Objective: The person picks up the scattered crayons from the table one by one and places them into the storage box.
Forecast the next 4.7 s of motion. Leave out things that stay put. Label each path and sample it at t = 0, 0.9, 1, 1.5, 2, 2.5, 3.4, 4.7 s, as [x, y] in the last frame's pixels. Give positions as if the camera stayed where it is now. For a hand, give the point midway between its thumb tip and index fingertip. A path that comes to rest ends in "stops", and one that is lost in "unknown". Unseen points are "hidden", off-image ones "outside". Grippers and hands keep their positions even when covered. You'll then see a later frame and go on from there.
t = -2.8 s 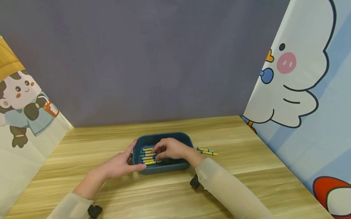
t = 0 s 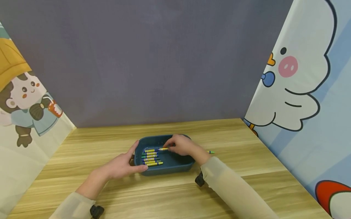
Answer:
green crayon with yellow wrapper: [209, 152] [209, 152] [209, 152] [209, 152] [209, 152] [205, 151] [197, 140] [165, 153]
right hand: [167, 150] [167, 151] [167, 150] [184, 138] [206, 149] [207, 153] [198, 142] [165, 155]

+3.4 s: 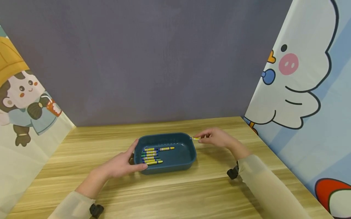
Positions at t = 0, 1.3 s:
green crayon with yellow wrapper: [197, 139] [164, 152]
right hand: [198, 140] [165, 154]

